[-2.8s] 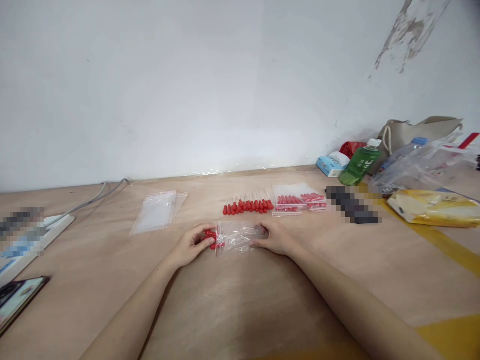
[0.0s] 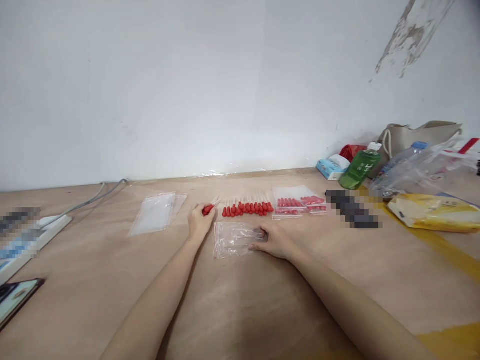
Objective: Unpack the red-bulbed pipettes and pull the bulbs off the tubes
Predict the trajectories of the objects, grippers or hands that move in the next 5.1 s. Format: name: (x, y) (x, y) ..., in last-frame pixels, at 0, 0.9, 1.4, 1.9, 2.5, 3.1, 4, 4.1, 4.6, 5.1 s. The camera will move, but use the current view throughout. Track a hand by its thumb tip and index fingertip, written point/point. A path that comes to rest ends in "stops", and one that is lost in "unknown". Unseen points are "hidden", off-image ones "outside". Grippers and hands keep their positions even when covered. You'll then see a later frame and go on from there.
clear zip bag: (237, 240) (236, 241) (234, 247) (231, 253) (168, 211) (154, 215) (151, 219) stops
bunch of red-bulbed pipettes: (211, 207) (218, 211) (222, 210) stops
clear zip bag: (288, 199) (288, 199) (288, 199) (288, 199) (288, 199) (289, 199) (250, 238) (255, 245) (250, 242) (247, 243)
left hand: (214, 208)/(213, 206) (217, 220)/(218, 208) (200, 223)/(205, 218) (223, 251)/(225, 237) (164, 223)/(160, 218) (152, 224)/(151, 224) (234, 238)/(241, 243) (233, 238)/(238, 244) (240, 239)/(238, 242) (238, 236)/(233, 242)
right hand: (251, 247)/(256, 234) (250, 247)/(255, 235) (253, 241)/(253, 221) (244, 257)/(239, 231) (297, 214)/(286, 202) (298, 206)/(297, 209) (249, 248)/(242, 248) (240, 257)/(234, 258) (243, 248)/(245, 229) (241, 247)/(238, 228)

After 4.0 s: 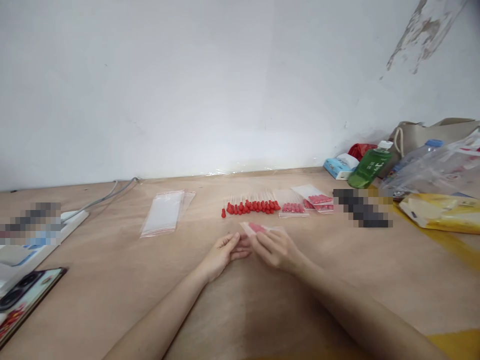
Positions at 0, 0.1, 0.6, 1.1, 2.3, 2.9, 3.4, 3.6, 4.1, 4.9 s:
clear zip bag: (259, 233) (263, 240) (258, 238) (255, 238) (251, 247) (252, 249) (250, 243) (248, 240) stops
left hand: (242, 234)/(249, 239) (242, 234)/(246, 240) (248, 235)/(245, 238) (246, 232)/(241, 238) (241, 233)/(235, 238) (241, 231)/(238, 242) (229, 235)/(232, 233) (226, 236)/(231, 233) (237, 248)/(239, 233) (235, 245)/(238, 241)
right hand: (258, 243)/(250, 243) (249, 252)/(242, 253) (251, 244)/(252, 225) (249, 243)/(246, 225) (244, 230)/(240, 234) (242, 231)/(237, 234) (249, 244)/(247, 229) (262, 245)/(260, 238) (264, 237)/(263, 233) (265, 240)/(261, 233)

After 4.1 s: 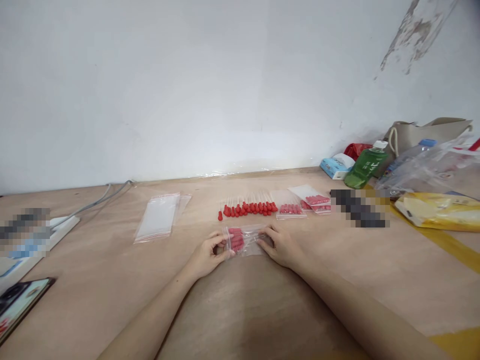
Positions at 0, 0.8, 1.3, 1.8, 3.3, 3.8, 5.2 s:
bunch of red-bulbed pipettes: (242, 243) (241, 244) (240, 244) (239, 242) (224, 238) (218, 245) (204, 209)
left hand: (233, 252)/(236, 237) (232, 249)/(235, 245) (232, 250)/(237, 245) (233, 250)/(238, 245) (221, 240)/(224, 235) (219, 250)/(220, 240) (208, 214)/(204, 212)

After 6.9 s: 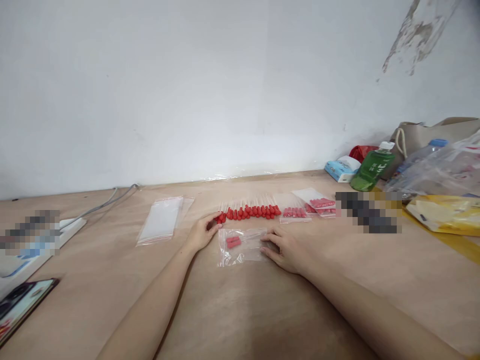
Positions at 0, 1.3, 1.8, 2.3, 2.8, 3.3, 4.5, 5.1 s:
pair of red-bulbed pipettes: (240, 240) (237, 250) (238, 249) (233, 244) (184, 219) (229, 204) (220, 214) (219, 214)
left hand: (221, 224)/(222, 213) (226, 250)/(235, 239) (230, 261)/(241, 252) (227, 251)/(232, 244) (174, 218)/(181, 219) (234, 208)/(235, 207) (227, 226)/(227, 209) (226, 256)/(232, 235)

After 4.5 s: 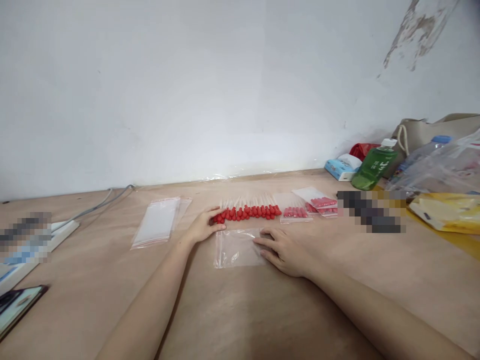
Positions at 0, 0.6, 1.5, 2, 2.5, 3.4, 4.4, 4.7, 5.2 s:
clear zip bag: (239, 248) (242, 250) (164, 208) (158, 220) (154, 223) stops
zip bag of red-bulbed pipettes: (316, 199) (316, 199) (316, 199) (316, 199) (311, 199) (246, 271) (244, 250) (255, 250) (256, 248)
left hand: (225, 227)/(226, 209) (225, 259)/(231, 237) (158, 217)/(153, 212) (185, 227)/(179, 220) (214, 243)/(217, 237) (221, 241)/(225, 232) (233, 243)/(230, 248) (238, 245)/(234, 252) (241, 247)/(233, 254)
right hand: (264, 251)/(254, 241) (265, 250)/(254, 241) (268, 246)/(261, 236) (279, 228)/(275, 224) (317, 204)/(318, 204) (232, 240)/(239, 245) (244, 257)/(245, 240) (225, 267)/(243, 259) (235, 257)/(243, 261)

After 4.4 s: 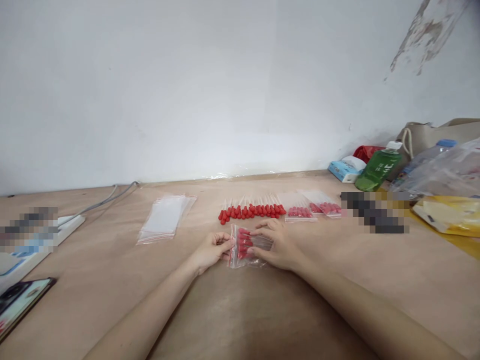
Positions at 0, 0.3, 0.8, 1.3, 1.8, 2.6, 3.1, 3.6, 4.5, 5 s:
zip bag of red-bulbed pipettes: (252, 246) (263, 247) (264, 244) (264, 247) (264, 248) (266, 246) (264, 245) (254, 242) stops
left hand: (240, 240)/(236, 245) (245, 242)/(240, 249) (247, 244)/(239, 251) (248, 242)/(241, 244) (241, 250)/(240, 243) (247, 247)/(241, 240) (237, 251)/(237, 240) (233, 243)/(238, 244) (242, 255)/(242, 246) (243, 250)/(247, 245)
right hand: (250, 254)/(251, 238) (231, 263)/(248, 256) (241, 254)/(249, 259) (246, 249)/(249, 257) (245, 253)/(245, 254) (243, 253)/(250, 259) (252, 247)/(252, 253) (260, 238)/(262, 244) (268, 243)/(265, 240) (267, 243)/(266, 240)

